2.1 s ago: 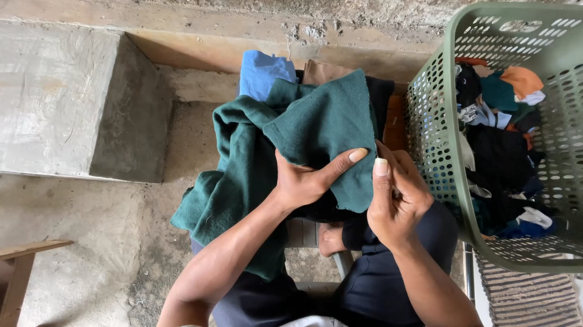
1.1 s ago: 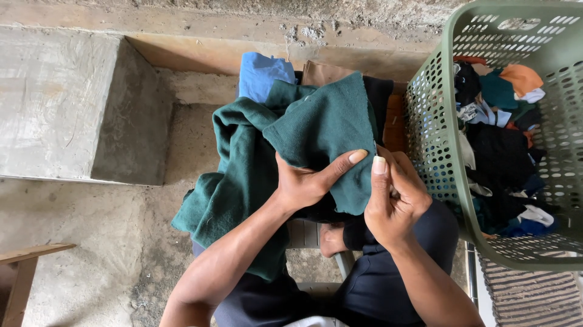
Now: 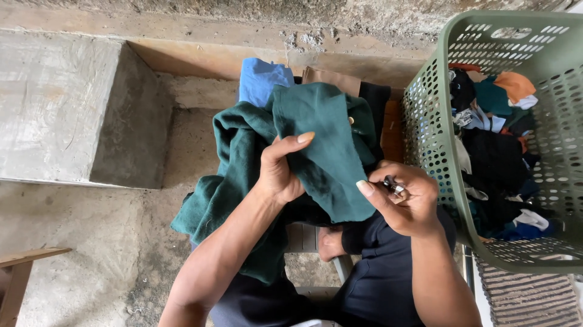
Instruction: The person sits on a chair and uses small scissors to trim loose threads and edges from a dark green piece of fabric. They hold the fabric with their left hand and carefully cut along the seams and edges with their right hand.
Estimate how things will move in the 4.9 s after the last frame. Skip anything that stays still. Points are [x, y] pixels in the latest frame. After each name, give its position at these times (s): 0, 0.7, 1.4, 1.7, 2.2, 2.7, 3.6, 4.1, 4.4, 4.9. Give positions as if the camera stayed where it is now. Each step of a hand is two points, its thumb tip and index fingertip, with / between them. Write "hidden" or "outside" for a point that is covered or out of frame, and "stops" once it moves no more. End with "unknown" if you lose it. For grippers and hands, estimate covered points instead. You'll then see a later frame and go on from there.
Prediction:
dark green fabric: [296, 154] [286, 156] [283, 158] stops
small thread scissors: [394, 187] [404, 186] [379, 164] [377, 163] [376, 163] [376, 163] [381, 161] [397, 179] [394, 181] [374, 164]
left hand: [315, 140]/[321, 120] [361, 169]/[343, 135] [374, 166]/[352, 154] [377, 170]/[363, 149] [356, 165]/[346, 118] [359, 164]/[350, 121] [364, 164]/[339, 108] [372, 165]/[355, 150] [356, 155]/[344, 136] [361, 156]/[347, 138]
right hand: [361, 185]/[370, 190] [371, 181]/[379, 178] [384, 165]/[371, 154] [381, 165]/[374, 152] [380, 169]/[374, 153] [379, 169]/[373, 154] [388, 161]/[374, 151] [373, 164]/[373, 166] [370, 169]/[373, 168] [378, 167]/[368, 156]

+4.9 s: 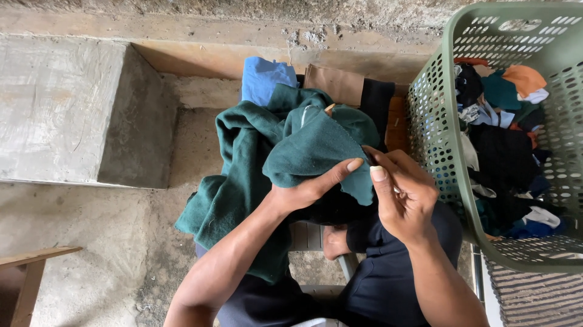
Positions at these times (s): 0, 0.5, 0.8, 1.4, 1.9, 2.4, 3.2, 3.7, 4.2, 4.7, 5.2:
small thread scissors: [373, 163] [373, 163] [374, 163] [374, 163] [382, 164] [389, 183] [368, 164] [366, 164] [366, 165] [368, 164] [388, 168]
left hand: [360, 155]/[347, 137] [361, 154]/[347, 137] [362, 154]/[348, 137] [364, 153]/[348, 138] [364, 153]/[348, 138] [355, 146]/[340, 134] [359, 155]/[343, 148] [368, 156]/[349, 151] [371, 158]/[352, 152] [376, 164]/[362, 154] [382, 171]/[372, 159]
right hand: [378, 166]/[368, 155] [376, 166]/[367, 154] [376, 164]/[367, 155] [377, 163]/[367, 156] [385, 161]/[367, 165] [362, 170]/[365, 171] [375, 164]/[361, 152] [370, 166]/[362, 152] [371, 166]/[363, 153] [371, 167]/[363, 155] [374, 167]/[371, 153]

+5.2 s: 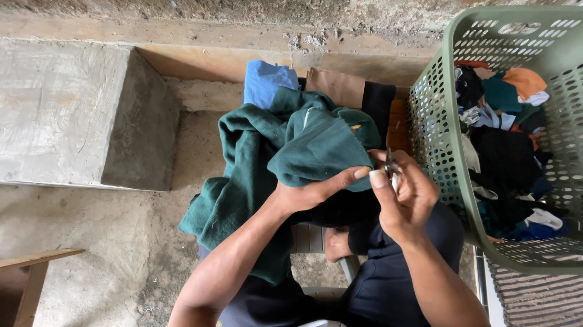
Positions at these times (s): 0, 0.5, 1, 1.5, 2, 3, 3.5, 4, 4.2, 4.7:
small thread scissors: [390, 168] [395, 179] [373, 162] [375, 163] [375, 170] [377, 234] [374, 180] stops
left hand: [383, 171]/[374, 159] [360, 161]/[352, 156] [365, 157]/[353, 157] [364, 161]/[354, 161] [363, 159]/[352, 156] [354, 181]/[357, 145] [358, 173]/[361, 161] [350, 176]/[367, 165] [355, 170]/[369, 167] [357, 178]/[366, 167]
right hand: [375, 167]/[373, 154] [365, 171]/[372, 168] [383, 164]/[371, 150] [383, 164]/[370, 153] [383, 168]/[366, 168] [361, 206]/[369, 199] [379, 194]/[370, 165] [373, 184]/[366, 168] stops

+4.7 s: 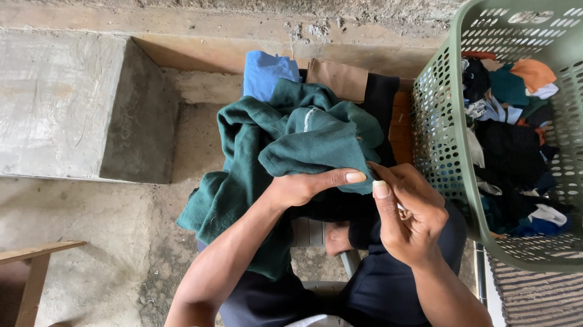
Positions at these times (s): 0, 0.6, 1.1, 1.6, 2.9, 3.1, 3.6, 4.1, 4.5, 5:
small thread scissors: [377, 178] [377, 177] [378, 176] [379, 174] [378, 174] [379, 174] [391, 161] [407, 176] [396, 184] [392, 168]
left hand: [361, 176]/[370, 164] [359, 179]/[371, 166] [365, 170]/[370, 161] [371, 173]/[372, 167] [386, 169]/[372, 168] [387, 168]/[374, 167] [389, 170]/[376, 171] [371, 181]/[364, 174] [363, 161]/[356, 145] [363, 158]/[344, 149]
right hand: [380, 180]/[370, 165] [380, 179]/[371, 168] [381, 179]/[371, 170] [383, 179]/[374, 168] [383, 175]/[373, 166] [383, 175]/[373, 166] [397, 167]/[382, 162] [376, 168]/[383, 166] [363, 177]/[371, 174] [385, 162]/[374, 150]

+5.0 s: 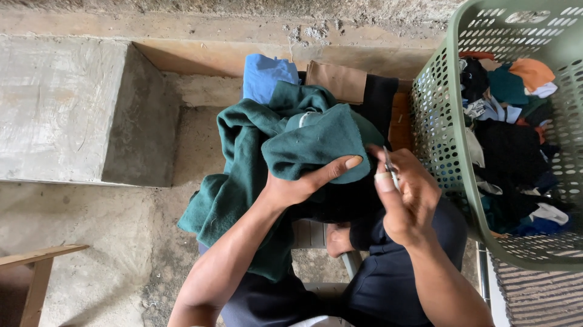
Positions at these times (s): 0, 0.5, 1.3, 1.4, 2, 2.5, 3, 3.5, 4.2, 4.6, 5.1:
small thread scissors: [390, 168] [374, 163] [372, 162] [372, 162] [373, 162] [373, 161] [373, 160] [373, 160] [376, 156] [396, 166] [387, 175]
left hand: [360, 158]/[342, 150] [366, 161]/[350, 153] [368, 158]/[349, 156] [369, 159]/[350, 157] [367, 158]/[349, 157] [369, 158]/[351, 156] [365, 161]/[348, 159] [366, 163]/[352, 157] [370, 161]/[353, 156] [378, 169]/[364, 161] [370, 154]/[352, 145]
right hand: [382, 162]/[372, 151] [383, 163]/[359, 176] [380, 161]/[361, 182] [380, 162]/[361, 183] [380, 161]/[360, 181] [380, 164]/[361, 183] [380, 162]/[361, 188] [380, 162]/[360, 185] [384, 159]/[363, 182] [371, 159]/[377, 158] [361, 166]/[370, 163]

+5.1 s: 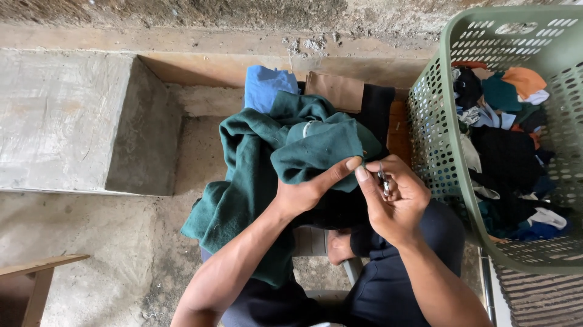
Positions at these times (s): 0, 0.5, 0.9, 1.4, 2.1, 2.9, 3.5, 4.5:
small thread scissors: [383, 180] [377, 169] [371, 163] [371, 162] [372, 161] [372, 161] [373, 160] [394, 165]
left hand: [366, 159]/[349, 151] [359, 148]/[343, 153] [365, 156]/[350, 157] [367, 156]/[351, 160] [370, 159]/[352, 165] [368, 159]/[350, 165] [368, 162]/[349, 167] [372, 173]/[365, 157]
right hand: [358, 171]/[366, 168] [390, 166]/[360, 176] [375, 164]/[355, 179] [376, 163]/[356, 180] [379, 162]/[358, 178] [378, 161]/[358, 179] [379, 160]/[359, 178] [368, 159]/[370, 162]

